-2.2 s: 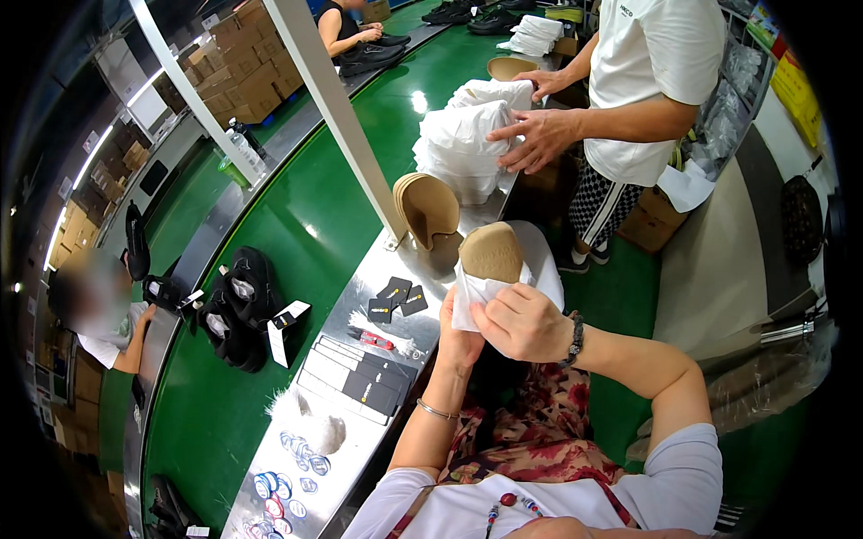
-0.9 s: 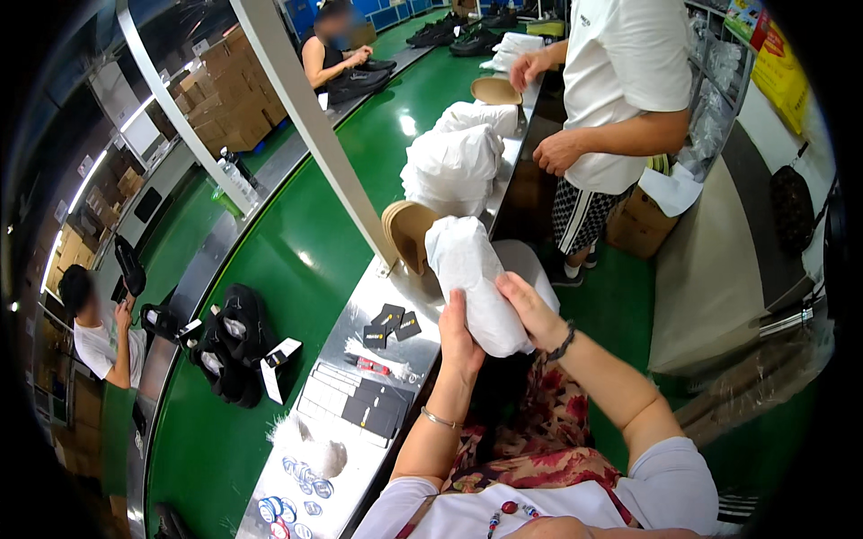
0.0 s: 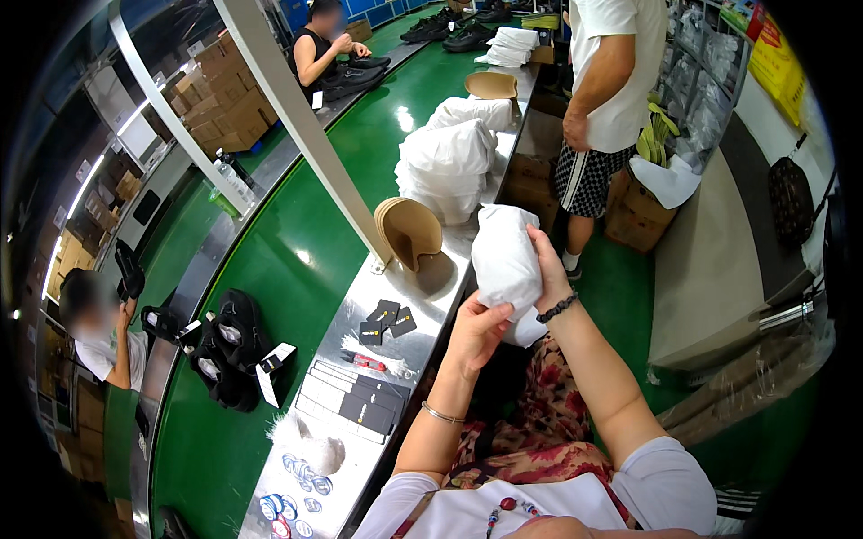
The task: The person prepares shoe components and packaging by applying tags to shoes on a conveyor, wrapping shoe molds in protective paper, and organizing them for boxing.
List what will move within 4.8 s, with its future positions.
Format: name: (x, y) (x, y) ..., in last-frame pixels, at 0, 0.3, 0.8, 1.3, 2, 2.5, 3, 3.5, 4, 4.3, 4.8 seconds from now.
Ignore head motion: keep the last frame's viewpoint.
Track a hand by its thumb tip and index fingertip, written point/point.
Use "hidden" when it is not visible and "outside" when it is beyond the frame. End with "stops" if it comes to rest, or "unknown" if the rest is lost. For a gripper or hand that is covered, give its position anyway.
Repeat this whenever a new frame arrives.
shoe mold wrapped in white paper: (507, 260) (509, 279) (510, 268) (527, 258) (497, 284) (478, 271) (485, 249) (511, 209) (451, 123) (454, 138) (449, 141)
left hand: (509, 305)/(505, 288) (532, 342)/(532, 319) (491, 307)/(480, 290) (517, 314)/(510, 285) (487, 328)/(497, 281) (443, 304)/(480, 271) (458, 279)/(454, 262) (453, 169)/(464, 192) (395, 105)/(396, 131) (418, 127)/(419, 159) (394, 129)/(390, 135)
right hand: (527, 227)/(499, 230) (516, 234)/(486, 241) (529, 230)/(497, 232) (551, 222)/(521, 219) (520, 245)/(490, 247) (518, 232)/(499, 233) (514, 293)/(536, 247) (536, 248)/(556, 191) (469, 124)/(484, 109) (460, 143)/(484, 117) (485, 146)/(514, 111)

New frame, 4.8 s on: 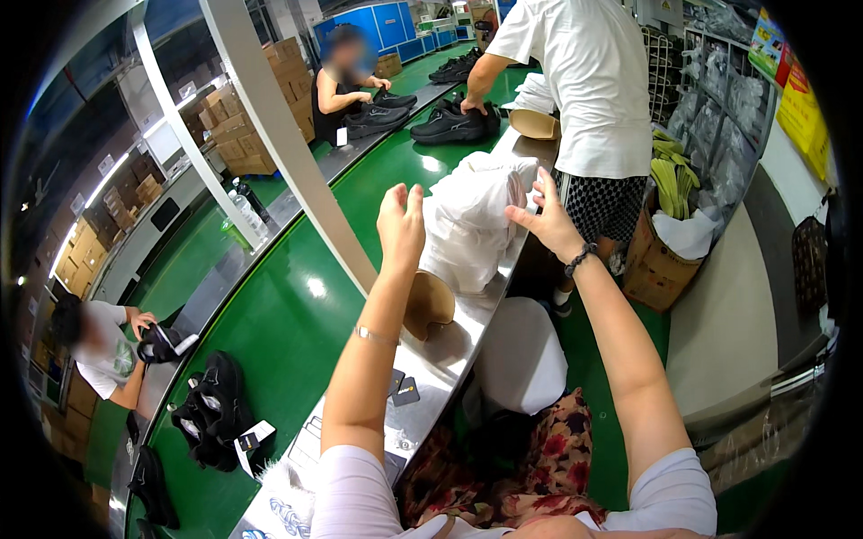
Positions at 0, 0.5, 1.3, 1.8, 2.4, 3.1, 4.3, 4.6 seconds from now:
brown cardboard shoe mold: (429, 303) (429, 303) (430, 303) (431, 302) (434, 308) (503, 333) (491, 419) (491, 409)
left hand: (413, 187)/(408, 191) (382, 525)/outside (378, 342)/(407, 333) (421, 292)/(428, 279) (415, 292)/(423, 280) (396, 285)/(384, 267) (467, 417)/(470, 413) (468, 409)/(466, 403)
right hand: (509, 212)/(542, 172) (505, 321)/(507, 309) (389, 284)/(404, 289) (423, 308)/(423, 310) (429, 315)/(432, 322) (554, 287)/(541, 292) (501, 357)/(505, 340) (533, 342)/(530, 337)

